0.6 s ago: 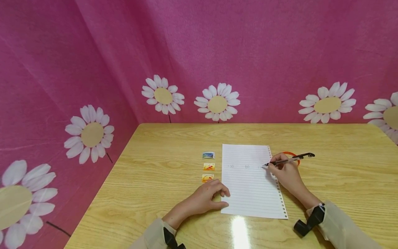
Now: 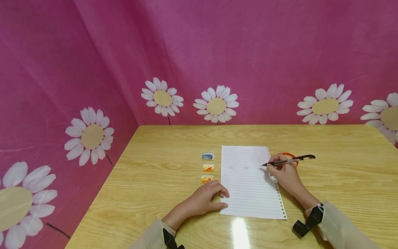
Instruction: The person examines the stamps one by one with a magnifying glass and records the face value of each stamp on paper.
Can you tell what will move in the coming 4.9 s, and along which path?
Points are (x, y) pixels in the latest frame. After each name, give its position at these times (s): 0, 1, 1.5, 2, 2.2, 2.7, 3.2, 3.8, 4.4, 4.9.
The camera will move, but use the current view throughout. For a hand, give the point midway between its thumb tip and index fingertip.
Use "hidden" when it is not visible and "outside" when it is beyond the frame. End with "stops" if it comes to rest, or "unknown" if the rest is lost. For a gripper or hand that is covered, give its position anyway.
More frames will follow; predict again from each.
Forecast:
black pen: (288, 160) (305, 159) (322, 161) (337, 164) (342, 164) (345, 164) (349, 163) (350, 160) (338, 160) (340, 166)
right hand: (268, 162) (280, 158) (294, 159) (308, 160) (312, 160) (315, 157) (319, 154) (319, 153) (324, 150) (328, 148)

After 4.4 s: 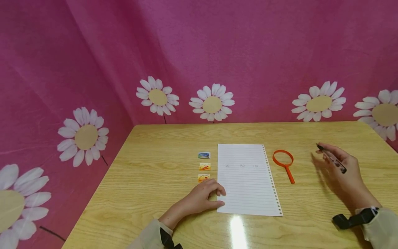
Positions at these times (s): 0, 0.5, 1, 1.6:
black pen: (331, 157) (334, 163) (317, 168) (311, 175)
right hand: (318, 147) (322, 145) (306, 150) (297, 156)

